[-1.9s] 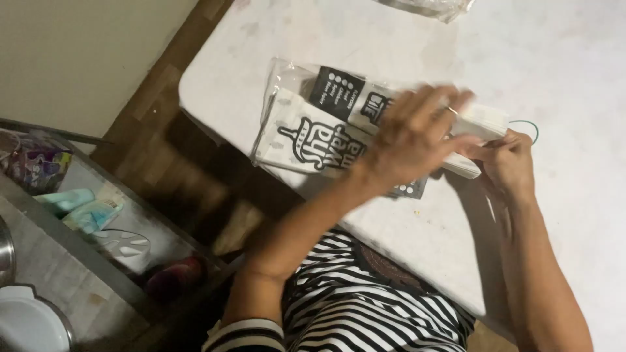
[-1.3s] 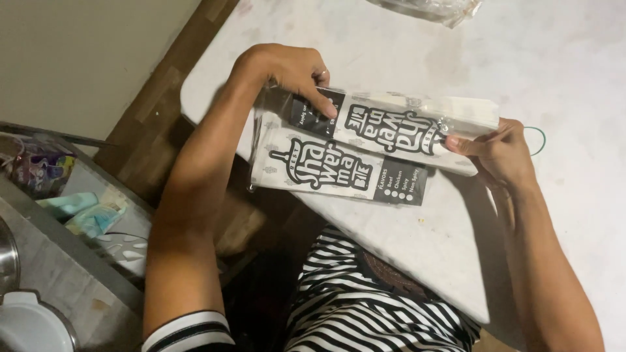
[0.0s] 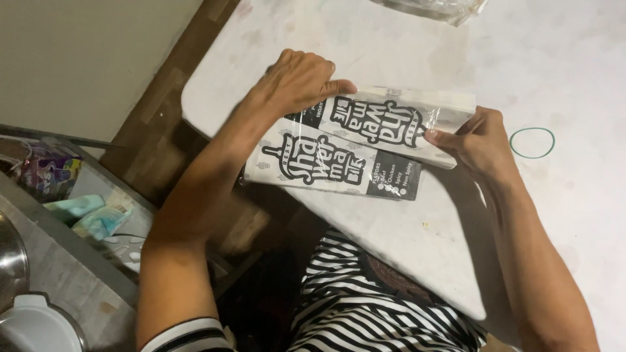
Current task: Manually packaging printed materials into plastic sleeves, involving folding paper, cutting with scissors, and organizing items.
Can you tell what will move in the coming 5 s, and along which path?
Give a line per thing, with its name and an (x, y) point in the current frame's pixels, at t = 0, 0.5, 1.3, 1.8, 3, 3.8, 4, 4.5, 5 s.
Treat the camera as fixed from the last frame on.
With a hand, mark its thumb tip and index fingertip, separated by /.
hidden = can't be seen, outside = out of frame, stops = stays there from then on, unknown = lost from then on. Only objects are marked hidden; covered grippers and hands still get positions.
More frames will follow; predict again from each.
clear plastic sleeve of printed shawarma wrappers: (357, 142) (355, 138) (344, 133) (343, 130) (470, 152) (457, 146) (454, 145) (410, 135) (405, 124)
left hand: (349, 93)/(315, 88) (354, 85)/(322, 88) (384, 81)/(354, 97) (398, 108)/(365, 71) (433, 94)/(428, 40) (481, 119)/(545, 43) (455, 109)/(525, 57) (377, 69)/(364, 25) (344, 101)/(328, 78)
right hand: (424, 136)/(429, 127) (420, 134)/(430, 119) (402, 120)/(403, 108) (459, 89)/(428, 138) (532, 166)/(571, 47) (519, 233)/outside (482, 168)/(504, 129) (490, 230)/(490, 143) (446, 151)/(466, 138)

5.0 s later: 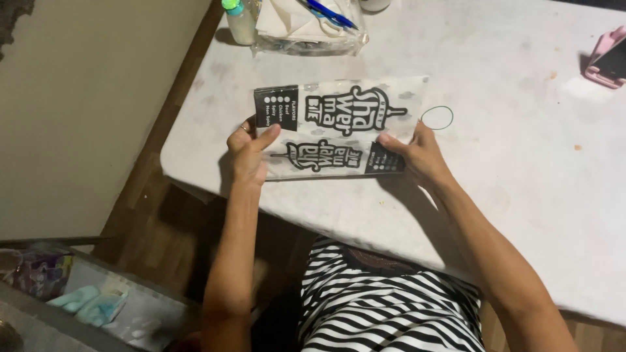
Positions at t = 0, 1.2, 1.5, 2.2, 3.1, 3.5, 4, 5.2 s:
clear plastic sleeve of printed shawarma wrappers: (335, 129) (352, 150) (373, 161) (372, 160) (358, 167) (358, 160) (357, 162) (458, 157)
left hand: (285, 125)/(269, 113) (261, 151)/(273, 131) (291, 168)/(287, 141) (311, 168)/(306, 157) (309, 161)/(303, 169) (302, 163)/(294, 167) (301, 155)/(298, 162) (421, 158)/(427, 111)
right hand: (369, 140)/(382, 127) (439, 186)/(443, 126) (479, 181)/(470, 133) (437, 151)/(438, 153) (413, 162)/(423, 156) (383, 176)/(393, 135) (383, 182)/(400, 141) (496, 164)/(520, 133)

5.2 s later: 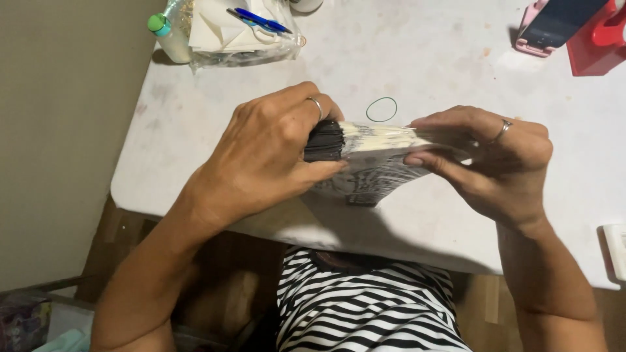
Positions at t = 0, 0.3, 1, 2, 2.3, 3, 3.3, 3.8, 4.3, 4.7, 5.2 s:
clear plastic sleeve of printed shawarma wrappers: (372, 158) (362, 163) (393, 156) (325, 177) (329, 174) (323, 169) (318, 153) (352, 153) (386, 128) (402, 108) (400, 122)
left hand: (340, 163)/(333, 117) (340, 170)/(334, 127) (366, 156)/(353, 130) (246, 166)/(242, 180) (266, 169)/(265, 173) (259, 165)/(267, 155) (256, 143)/(258, 136) (298, 151)/(319, 130) (342, 124)/(349, 110) (354, 115)/(358, 96) (357, 125)/(360, 106)
right hand: (408, 160)/(423, 127) (379, 159)/(380, 114) (441, 195)/(501, 52) (392, 193)/(408, 163) (394, 165)/(403, 144) (409, 148)/(408, 133) (419, 145)/(422, 129) (545, 44)/(561, 40) (544, 35)/(562, 43) (545, 40)/(614, 11) (546, 33)/(574, 29)

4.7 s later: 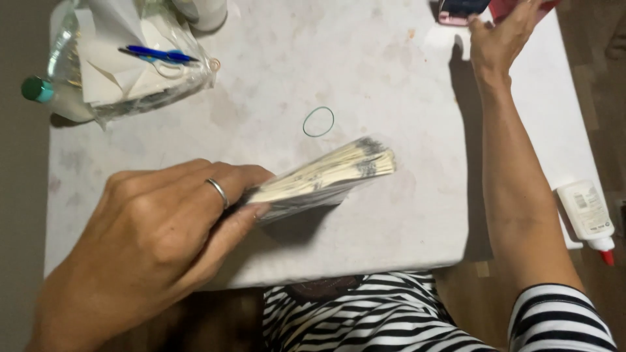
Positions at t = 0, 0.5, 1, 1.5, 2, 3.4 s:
clear plastic sleeve of printed shawarma wrappers: (313, 183) (318, 195) (326, 196) (316, 206) (308, 231) (363, 190)
left hand: (258, 207)/(257, 183) (267, 214)/(266, 188) (278, 209)/(279, 170) (279, 211)/(245, 198) (306, 170)/(339, 92) (362, 163)/(348, 147)
right hand: (470, 13)/outside (470, 5)/outside (429, 138)/(382, 33) (359, 175)/(358, 148) (343, 303)/(331, 242) (416, 223)/(441, 123)

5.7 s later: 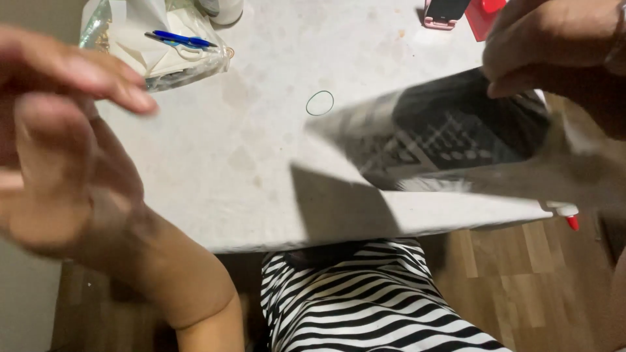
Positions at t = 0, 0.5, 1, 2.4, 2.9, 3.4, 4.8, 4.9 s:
clear plastic sleeve of printed shawarma wrappers: hidden hidden (432, 88) (447, 82) (447, 111) (440, 113) (411, 104) (397, 124)
left hand: (70, 70)/(85, 43) (377, 222)/(357, 178) (477, 102)/(415, 50) (382, 114)/(374, 118) (377, 116)/(368, 130) (380, 116)/(369, 132) (337, 103)/(370, 82) (336, 107)/(372, 88)

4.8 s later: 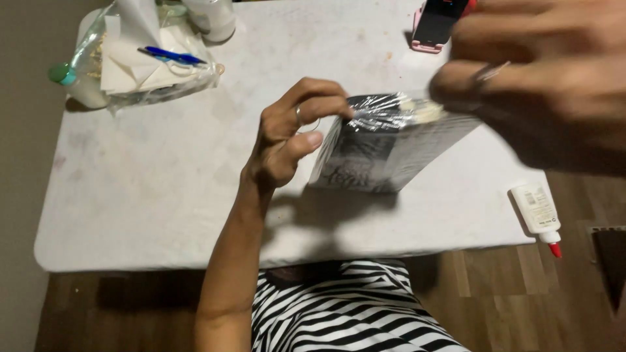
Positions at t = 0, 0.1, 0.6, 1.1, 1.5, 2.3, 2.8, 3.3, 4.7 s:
clear plastic sleeve of printed shawarma wrappers: (386, 142) (373, 160) (348, 194) (358, 179) (383, 180) (411, 175) (422, 168) (427, 156) (419, 156)
left hand: (315, 136)/(350, 115) (314, 140)/(352, 121) (324, 167)/(345, 129) (350, 157)/(340, 130) (346, 190)/(338, 171) (339, 185)/(344, 148) (376, 195)/(367, 142) (373, 174)/(364, 120) (380, 156)/(379, 110)
right hand: (420, 98)/(439, 111) (414, 122)/(412, 123) (352, 160)/(385, 155) (380, 121)/(356, 137) (348, 123)/(344, 122) (334, 161)/(331, 158) (511, 16)/(523, 18) (493, 34)/(496, 34) (575, 16)/(577, 24)

